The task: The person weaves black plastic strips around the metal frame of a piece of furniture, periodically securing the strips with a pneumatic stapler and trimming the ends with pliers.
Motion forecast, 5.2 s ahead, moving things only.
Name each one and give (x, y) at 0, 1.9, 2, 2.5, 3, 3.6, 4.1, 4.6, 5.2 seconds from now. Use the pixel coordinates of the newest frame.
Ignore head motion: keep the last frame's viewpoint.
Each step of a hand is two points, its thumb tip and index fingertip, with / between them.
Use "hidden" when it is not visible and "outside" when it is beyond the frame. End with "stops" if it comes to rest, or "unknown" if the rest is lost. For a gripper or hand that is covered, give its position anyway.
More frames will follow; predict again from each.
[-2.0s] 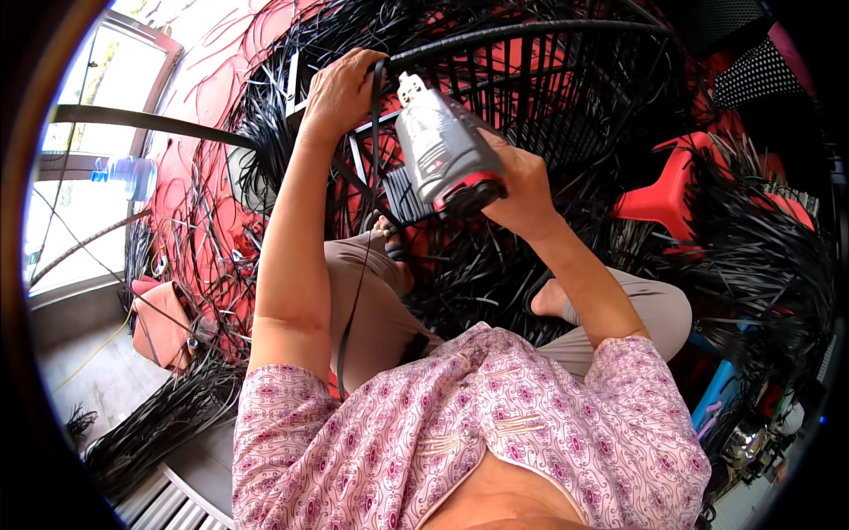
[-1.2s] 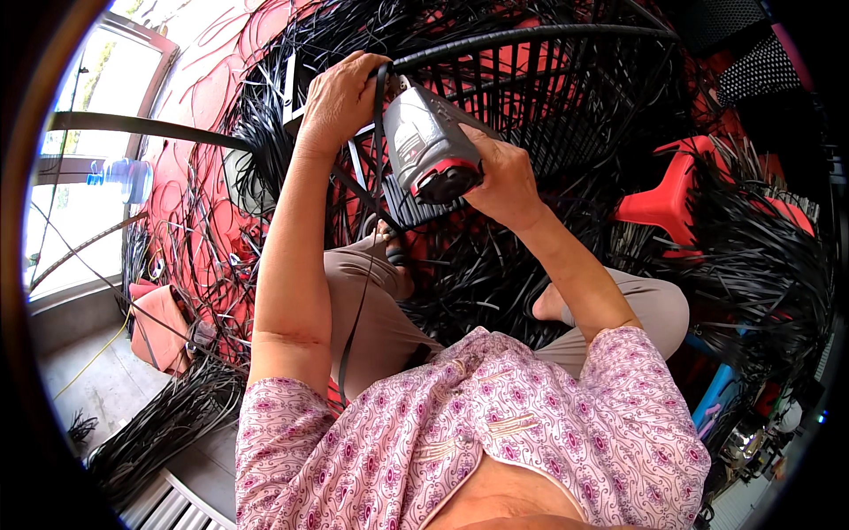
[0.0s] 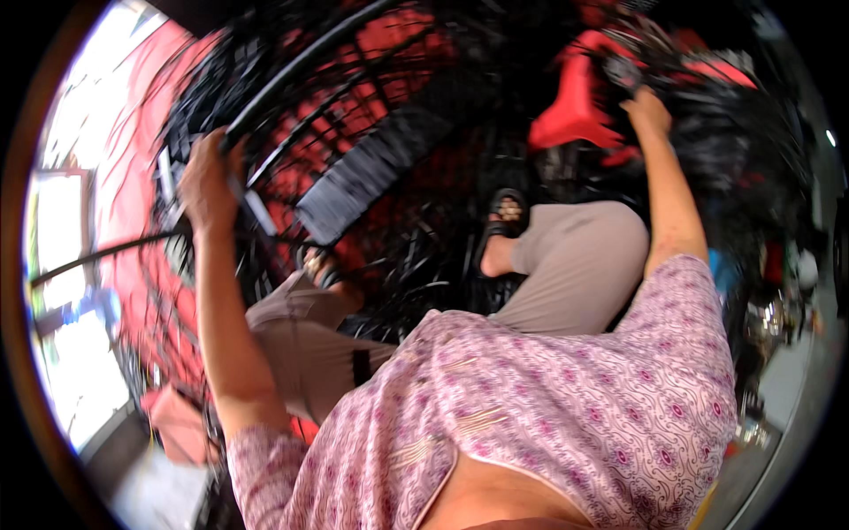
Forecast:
grey and red pneumatic stapler: (624, 76) hidden hidden (622, 103) stops
black partly woven furniture frame: (365, 119) (315, 142) (325, 138) (313, 197) (341, 118) (350, 113) (354, 120) (353, 122) (352, 97)
black plastic strip: hidden (303, 229) (310, 222) (301, 211) (365, 242) (392, 238) (394, 232) (396, 230) (378, 187)
left hand: (240, 140)/(223, 129) (249, 147)/(241, 131) (257, 137)/(249, 117) (235, 127)/(224, 115) (195, 69)/(182, 47) (319, 186)/(309, 167) (323, 180)/(315, 168) (325, 180)/(316, 166) (302, 160)/(296, 142)

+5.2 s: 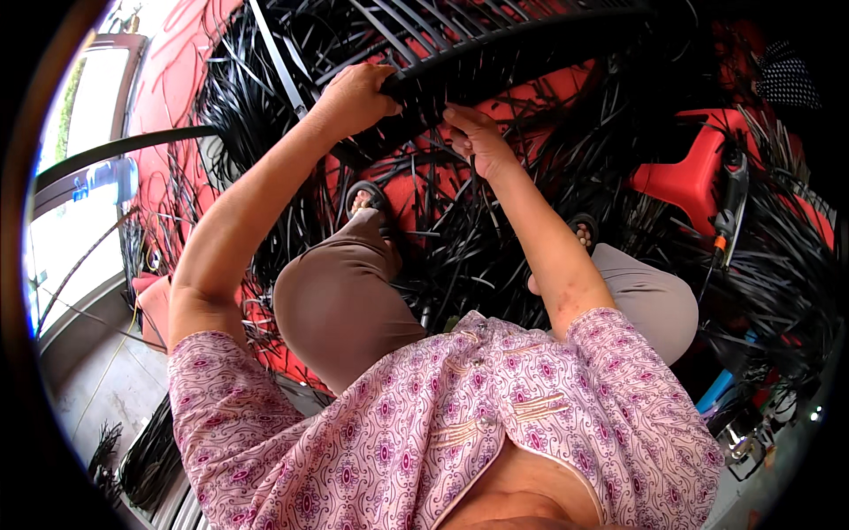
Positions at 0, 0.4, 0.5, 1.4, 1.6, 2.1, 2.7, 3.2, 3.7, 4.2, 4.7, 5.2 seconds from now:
black partly woven furniture frame: (484, 60) (531, 181) (520, 186) (423, 61) (416, 60) (407, 86) (362, 37) (391, 10) (454, 65) (470, 79) (463, 85) (478, 82)
black plastic strip: (472, 172) (553, 323) (560, 358) (463, 275) (462, 266) (451, 227) (390, 136) (381, 101) (437, 141) (439, 154) (446, 132) (419, 81)
left hand: (396, 111)/(394, 84) (417, 194)/(438, 143) (397, 182)/(415, 132) (319, 69)/(283, 26) (320, 66)/(285, 22) (300, 36)/(271, 6) (195, 9)/(191, 8) (339, 56)/(320, 62) (400, 98)/(387, 101) (406, 103)/(388, 107) (389, 82)/(404, 93) (412, 77)/(413, 86)
right hand: (448, 112)/(450, 119) (551, 236)/(529, 238) (560, 288)/(533, 288) (414, 169)/(392, 165) (411, 156)/(399, 163) (415, 135)/(408, 142) (356, 73)/(366, 79) (349, 41)/(358, 50) (411, 78)/(413, 88) (413, 89)/(413, 96) (419, 98)/(416, 102) (414, 78)/(414, 75)

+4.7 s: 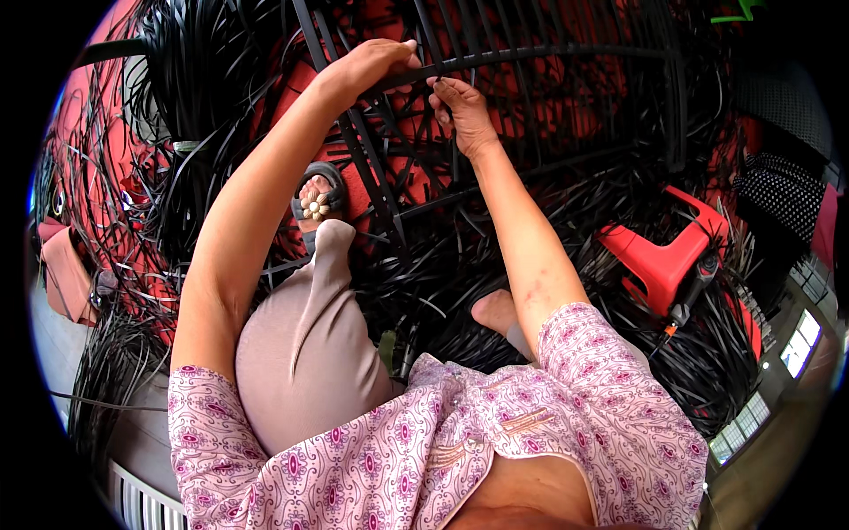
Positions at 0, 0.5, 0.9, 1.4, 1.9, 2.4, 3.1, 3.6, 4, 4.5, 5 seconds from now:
black plastic strip: (452, 139) (442, 58) (443, 75) (436, 78) (437, 77) (427, 96) (431, 79) (436, 84) (425, 85) (422, 97) (423, 100)
left hand: (415, 50)/(423, 71) (439, 52)/(435, 63) (440, 79)/(442, 69) (420, 69)/(425, 71) (429, 63)/(421, 66) (410, 83)/(426, 76) (434, 72)/(426, 96) (430, 76)/(430, 91) (416, 80)/(414, 85) (413, 94)/(422, 80) (418, 95)/(405, 92)
right hand: (437, 83)/(428, 84) (434, 50)/(433, 45) (463, 74)/(446, 103) (437, 77)/(433, 84) (446, 75)/(442, 86) (428, 111)/(425, 115) (425, 86)/(422, 75) (433, 81)/(426, 73) (442, 93)/(427, 100) (427, 100)/(422, 112) (423, 106)/(416, 105)

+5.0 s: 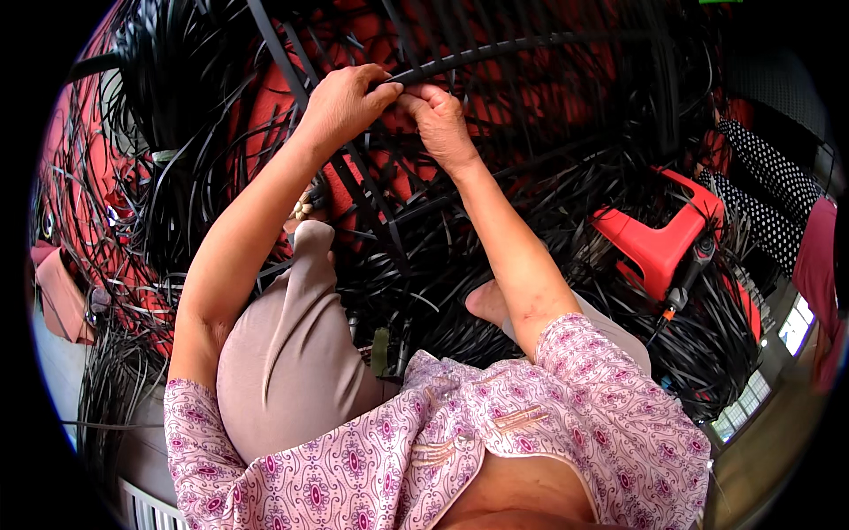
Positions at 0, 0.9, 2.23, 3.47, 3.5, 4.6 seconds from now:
grey and red pneumatic stapler: (692, 269) (699, 268) (428, 136) (438, 118) (441, 118) (695, 260)
black partly woven furniture frame: (504, 90) (472, 90) (545, 65) (557, 71) (559, 73) (524, 64)
left hand: (394, 86)/(381, 83) (384, 80)/(369, 70) (405, 90)/(362, 41) (384, 97)/(368, 43) (381, 98)/(367, 44) (371, 77)/(363, 75)
right hand: (400, 97)/(393, 97) (685, 262)/(687, 270) (460, 180)/(472, 183) (448, 163)/(451, 140) (448, 162)/(451, 140) (673, 262)/(691, 264)

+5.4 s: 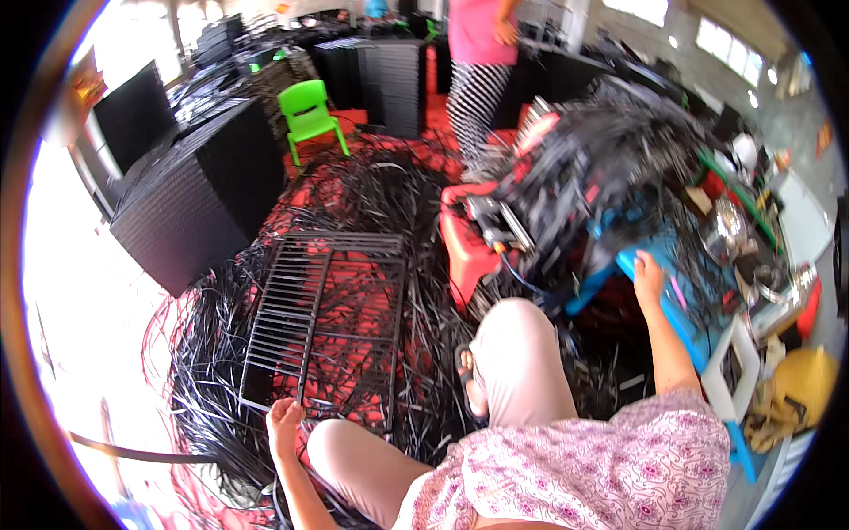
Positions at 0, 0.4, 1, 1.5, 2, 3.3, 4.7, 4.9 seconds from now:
pink-handled cutting pliers: (677, 291) (677, 291) (670, 287) (698, 242) (469, 447) (277, 341) (294, 374) (286, 355)
left hand: (296, 404)/(298, 404) (325, 425)/(315, 419) (328, 423)/(320, 421) (329, 425)/(322, 424) (408, 396)/(416, 366) (310, 409)/(304, 411) (280, 375)/(284, 381) (268, 398)/(270, 397)
right hand: (638, 260)/(640, 253) (634, 281)/(632, 277) (649, 273)/(658, 271) (679, 247)/(695, 231) (456, 394)/(429, 330) (336, 335)/(322, 306) (319, 368)/(306, 362) (325, 355)/(307, 330)

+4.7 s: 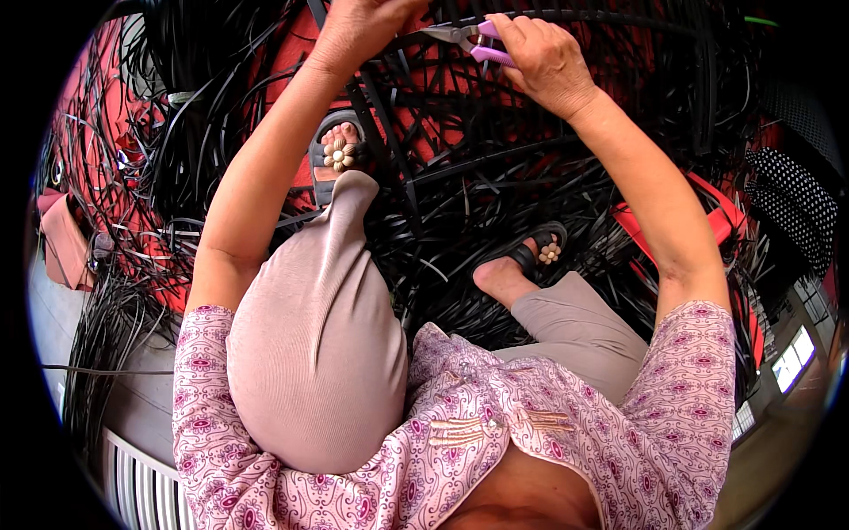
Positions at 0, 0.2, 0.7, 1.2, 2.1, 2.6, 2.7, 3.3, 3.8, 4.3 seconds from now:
black partly woven furniture frame: (497, 86) (497, 86) (497, 86) (497, 86) (497, 86) (489, 120) (507, 110) (576, 178) (570, 385) (552, 396)
pink-handled cutting pliers: (478, 41) (576, 60) (680, 466) (617, 434) hidden hidden hidden hidden (598, 458) (598, 458)
left hand: outside outside (246, 124)/(260, 109) (164, 239)/(189, 233) (384, 158)/(390, 145) (431, 143)/(377, 133) (462, 58)/(384, 58) outside (613, 324)/(584, 94) (654, 306)/(536, 276)
right hand: (491, 54)/(496, 26) (546, 87)/(589, 30) (677, 425)/(684, 445) (622, 415)/(616, 427) (543, 167)/(547, 162) (590, 116)/(584, 121) (616, 117)/(606, 119) (777, 215)/(765, 216) (770, 315)/(760, 297) (735, 375)/(705, 365)

